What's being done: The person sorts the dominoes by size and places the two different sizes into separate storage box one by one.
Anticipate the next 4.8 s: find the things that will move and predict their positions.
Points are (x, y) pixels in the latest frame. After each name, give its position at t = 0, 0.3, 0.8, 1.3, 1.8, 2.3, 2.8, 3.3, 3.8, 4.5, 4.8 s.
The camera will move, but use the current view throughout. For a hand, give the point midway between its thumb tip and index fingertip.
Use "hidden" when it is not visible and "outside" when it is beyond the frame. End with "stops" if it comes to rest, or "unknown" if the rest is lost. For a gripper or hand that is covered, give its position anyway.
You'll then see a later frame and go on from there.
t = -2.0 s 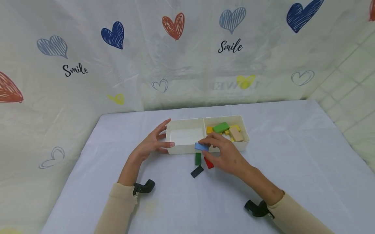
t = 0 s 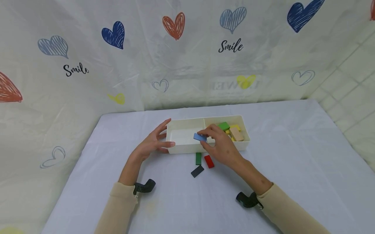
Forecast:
right hand: (204, 139) (204, 139) (203, 137) (205, 136) (205, 140) (207, 143) (208, 146) (209, 149) (210, 151) (213, 158) (212, 160)

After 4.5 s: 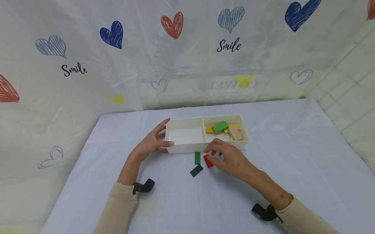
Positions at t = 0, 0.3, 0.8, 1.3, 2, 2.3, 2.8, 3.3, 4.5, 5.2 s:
red domino: (208, 161) (208, 161) (208, 161) (209, 162) (210, 165) (209, 166) (206, 162) (206, 160) (205, 149) (202, 146)
right hand: (211, 157) (211, 159) (212, 163) (212, 167) (213, 170) (211, 171) (208, 166) (208, 164) (206, 153) (204, 148)

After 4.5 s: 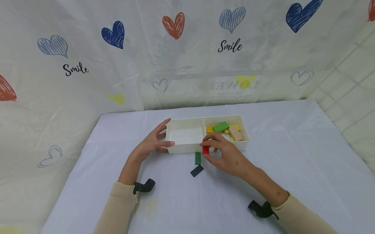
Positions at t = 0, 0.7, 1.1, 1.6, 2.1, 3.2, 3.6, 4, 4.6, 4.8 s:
red domino: (206, 150) (202, 146) (202, 144) (201, 142) (200, 141) (200, 138) stops
right hand: (207, 153) (205, 148) (204, 147) (203, 145) (202, 143) (202, 140) (201, 137) (203, 135) (204, 139) (203, 142)

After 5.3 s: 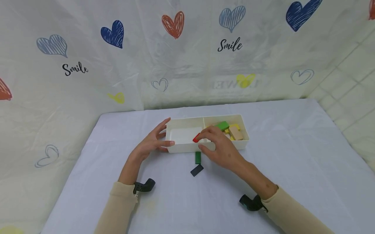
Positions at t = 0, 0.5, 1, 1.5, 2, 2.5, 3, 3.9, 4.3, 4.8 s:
right hand: (202, 145) (202, 151) (199, 157) (200, 161) (200, 165) (200, 168) (201, 170) (202, 175) stops

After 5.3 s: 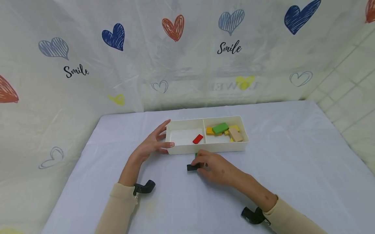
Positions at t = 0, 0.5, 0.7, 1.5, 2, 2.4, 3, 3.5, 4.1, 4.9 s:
black domino: (193, 167) (192, 161) (192, 158) (192, 151) (193, 145) (193, 142) (192, 140) (192, 138) (192, 137) (191, 135)
right hand: (200, 170) (199, 165) (198, 162) (199, 155) (200, 149) (199, 146) (198, 144) (198, 142) (198, 141) (197, 138)

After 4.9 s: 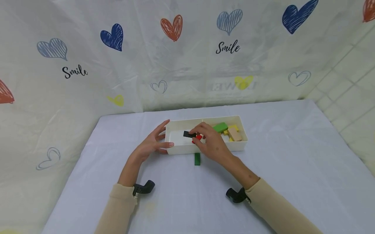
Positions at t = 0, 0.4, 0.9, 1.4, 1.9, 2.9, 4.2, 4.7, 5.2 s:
right hand: (196, 138) (196, 136) (196, 134) (199, 136) (200, 139) (202, 146) (201, 153) (201, 158) (201, 161)

